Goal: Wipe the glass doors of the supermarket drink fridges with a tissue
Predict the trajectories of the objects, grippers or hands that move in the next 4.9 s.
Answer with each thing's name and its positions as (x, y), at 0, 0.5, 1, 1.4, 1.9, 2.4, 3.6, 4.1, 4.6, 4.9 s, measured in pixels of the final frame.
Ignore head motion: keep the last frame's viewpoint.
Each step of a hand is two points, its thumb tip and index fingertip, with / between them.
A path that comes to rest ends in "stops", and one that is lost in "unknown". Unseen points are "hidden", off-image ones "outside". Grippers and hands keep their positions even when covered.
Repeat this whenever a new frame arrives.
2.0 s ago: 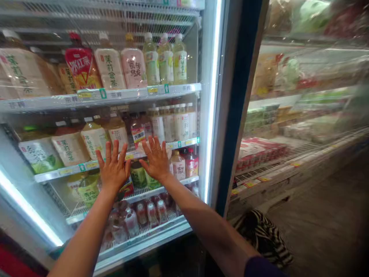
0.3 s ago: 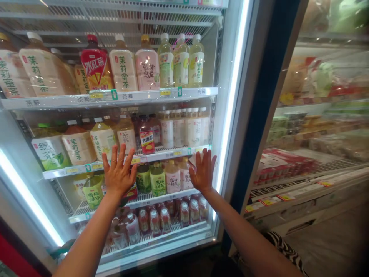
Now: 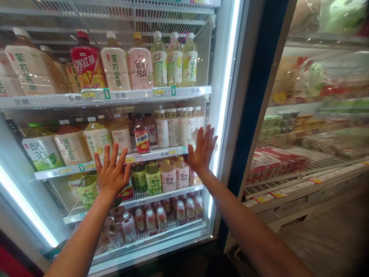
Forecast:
white tissue: (202, 141) (171, 158) (143, 160) (125, 160) (89, 150) (96, 137) (219, 124) (178, 153) (139, 178) (118, 151)
left hand: (130, 164)/(126, 149) (129, 164)/(125, 149) (114, 164)/(103, 146) (84, 167)/(68, 149) (68, 171)/(47, 155) (74, 165)/(51, 148) (158, 136)/(157, 114) (145, 154)/(145, 136) (107, 169)/(103, 152) (85, 175)/(76, 158)
right hand: (189, 146)/(203, 130) (150, 158)/(160, 138) (122, 165)/(126, 144) (97, 168)/(99, 144) (68, 170)/(67, 144) (77, 156)/(73, 129) (201, 133)/(217, 113) (164, 158)/(173, 138) (122, 184)/(119, 167) (99, 167)/(99, 144)

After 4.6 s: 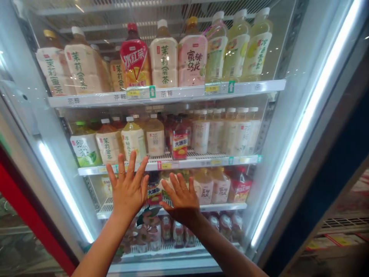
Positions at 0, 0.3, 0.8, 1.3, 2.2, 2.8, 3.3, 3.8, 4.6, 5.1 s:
white tissue: (183, 191) (163, 157) (133, 180) (124, 187) (177, 131) (242, 137) (266, 132) (201, 113) (123, 143) (122, 130)
left hand: (146, 174)/(147, 157) (124, 178)/(119, 161) (101, 185)/(91, 169) (95, 185)/(83, 169) (140, 136)/(137, 108) (193, 122)/(207, 89) (200, 125)/(220, 91) (150, 130)/(155, 100) (83, 142)/(68, 114) (83, 143)/(68, 112)
right hand: (160, 194)/(161, 174) (140, 172)/(144, 148) (112, 192)/(106, 171) (105, 198)/(93, 178) (153, 152)/(158, 115) (208, 160)/(216, 126) (236, 157)/(245, 126) (171, 146)/(166, 110) (106, 174)/(85, 146) (101, 164)/(84, 135)

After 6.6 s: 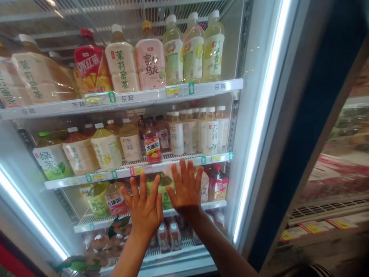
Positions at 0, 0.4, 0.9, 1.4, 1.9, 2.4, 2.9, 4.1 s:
white tissue: (188, 179) (215, 186) (248, 195) (210, 182) (147, 177) (92, 186) (67, 202) (93, 176)
left hand: (159, 194)/(158, 178) (177, 193)/(178, 177) (175, 209)/(179, 197) (163, 209)/(167, 198) (115, 209)/(109, 199) (67, 211)/(53, 201) (49, 218)/(30, 209) (65, 209)/(49, 197)
right hand: (167, 188)/(170, 169) (210, 194)/(220, 180) (223, 197)/(243, 184) (190, 189)/(205, 174) (128, 190)/(131, 170) (72, 205)/(63, 184) (48, 219)/(40, 199) (74, 198)/(68, 175)

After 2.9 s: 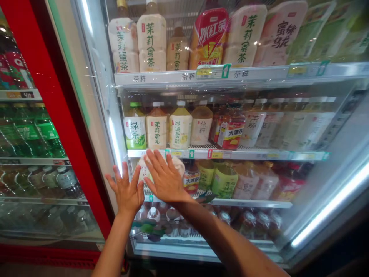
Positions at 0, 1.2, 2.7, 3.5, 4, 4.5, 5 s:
white tissue: (163, 168) (198, 146) (237, 179) (246, 156) (272, 181) (316, 200) (341, 205)
left hand: (141, 180)/(138, 167) (161, 174)/(163, 159) (198, 174)/(198, 161) stops
right hand: (145, 180)/(144, 160) (174, 165)/(179, 140) (216, 181)/(222, 163) (219, 165)/(231, 145) (248, 182)/(266, 167) (286, 192)/(319, 180) (310, 195)/(349, 184)

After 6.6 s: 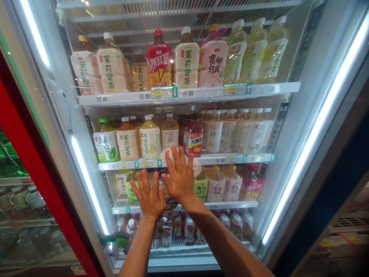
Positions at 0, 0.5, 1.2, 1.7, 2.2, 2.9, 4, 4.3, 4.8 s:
white tissue: (182, 165) (196, 162) (225, 187) (251, 190) (250, 171) (244, 134) (186, 157) (196, 87) (188, 125)
left hand: (161, 186)/(156, 174) (160, 186)/(156, 174) (189, 180)/(191, 164) (214, 173)/(221, 157) (212, 173)/(220, 157) (207, 176)/(215, 158) (157, 131)/(159, 108) (157, 133)/(159, 110) (152, 153)/(151, 135)
right hand: (162, 174)/(166, 153) (178, 169)/(178, 152) (212, 186)/(218, 174) (235, 186)/(245, 174) (223, 170)/(237, 153) (221, 145)/(238, 123) (173, 179)/(163, 158) (165, 117)/(167, 79) (163, 152)/(162, 120)

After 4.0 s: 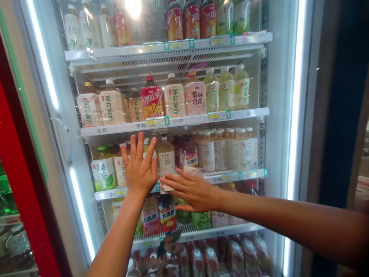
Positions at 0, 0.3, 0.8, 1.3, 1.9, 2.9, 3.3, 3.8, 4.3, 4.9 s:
white tissue: (183, 181) (184, 121) (181, 151) (187, 183) (205, 213) (290, 211) (306, 189) (293, 190) (265, 204) (221, 195)
left hand: (154, 157)/(155, 139) (154, 159)/(154, 140) (150, 179)/(149, 163) (150, 187)/(148, 171) (148, 187)/(147, 169) (263, 214)/(275, 196) (258, 213)/(269, 195) (257, 214)/(267, 195) (220, 219)/(229, 203) (181, 223)/(186, 208)
right hand: (173, 205)/(162, 184) (161, 145)/(160, 115) (161, 178)/(158, 148) (166, 206)/(165, 180) (193, 235)/(184, 214) (265, 219)/(282, 201) (276, 192)/(298, 175) (271, 197)/(286, 178) (242, 206)/(258, 189) (198, 201)/(210, 183)

